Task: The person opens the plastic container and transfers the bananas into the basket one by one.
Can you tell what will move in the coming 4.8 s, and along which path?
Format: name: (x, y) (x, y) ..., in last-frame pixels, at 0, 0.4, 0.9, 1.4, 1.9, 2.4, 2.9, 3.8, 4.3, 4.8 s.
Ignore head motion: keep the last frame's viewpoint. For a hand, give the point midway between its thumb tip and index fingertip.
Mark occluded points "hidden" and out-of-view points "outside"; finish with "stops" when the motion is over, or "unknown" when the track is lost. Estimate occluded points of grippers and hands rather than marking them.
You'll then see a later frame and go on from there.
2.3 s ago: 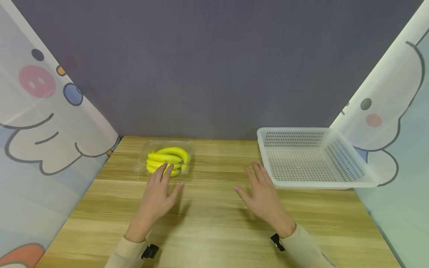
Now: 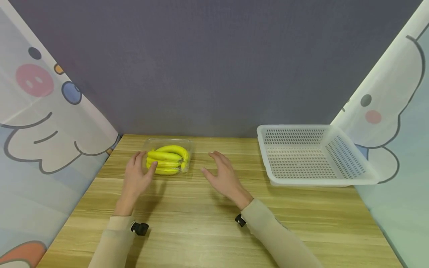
clear plastic clamshell container: (166, 157) (166, 157) (166, 157) (166, 157) (167, 157) (169, 157) (171, 159) (178, 160) (182, 161) (187, 161)
left hand: (146, 159) (140, 158) (137, 157) (137, 160) (140, 160) (142, 161) (145, 163) (153, 165) (157, 165) (163, 165)
right hand: (204, 162) (200, 161) (193, 161) (191, 162) (191, 162) (190, 162) (191, 164) (195, 163) (198, 164) (204, 165)

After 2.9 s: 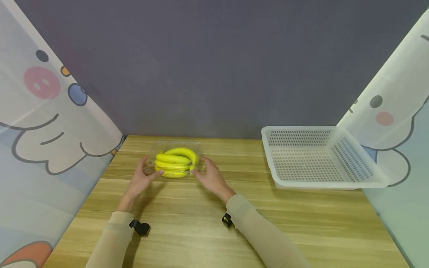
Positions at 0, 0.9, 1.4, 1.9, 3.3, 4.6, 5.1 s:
clear plastic clamshell container: (175, 160) (182, 162) (186, 162) (191, 162) (204, 168) (217, 174) (219, 178)
left hand: (149, 164) (157, 166) (161, 166) (167, 166) (182, 172) (194, 178) (197, 182)
right hand: (195, 165) (199, 164) (202, 165) (207, 166) (223, 173) (238, 180) (242, 184)

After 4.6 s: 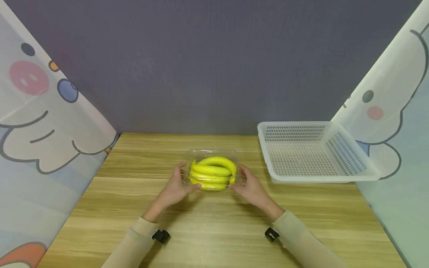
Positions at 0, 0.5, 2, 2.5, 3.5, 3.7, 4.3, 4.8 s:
right hand: (235, 176) (238, 181) (240, 187) (237, 189) (238, 188) stops

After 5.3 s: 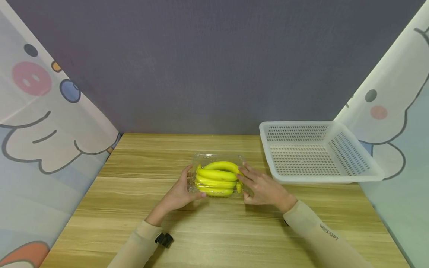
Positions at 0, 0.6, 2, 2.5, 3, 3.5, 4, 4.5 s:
right hand: (242, 186) (240, 187) (237, 185) (236, 185) (235, 183) (237, 180) (237, 176) (238, 171)

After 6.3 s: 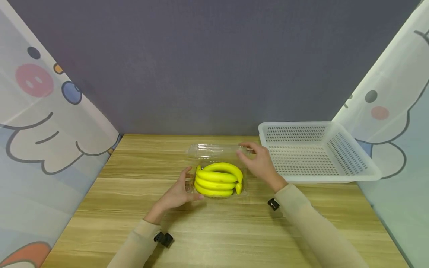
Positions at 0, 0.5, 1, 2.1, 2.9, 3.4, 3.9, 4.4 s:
right hand: (238, 150) (240, 143) (239, 137) (245, 126) (250, 128) (244, 133) (239, 138) (235, 145)

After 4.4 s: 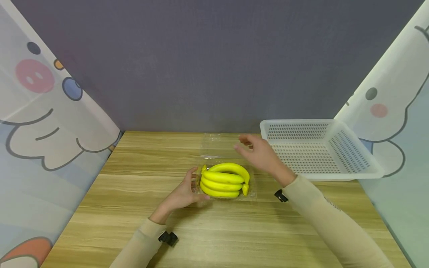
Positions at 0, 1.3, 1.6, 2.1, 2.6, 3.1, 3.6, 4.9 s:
right hand: (237, 143) (229, 164) (226, 168) (223, 173) (221, 177) (220, 181) (217, 184) (218, 186)

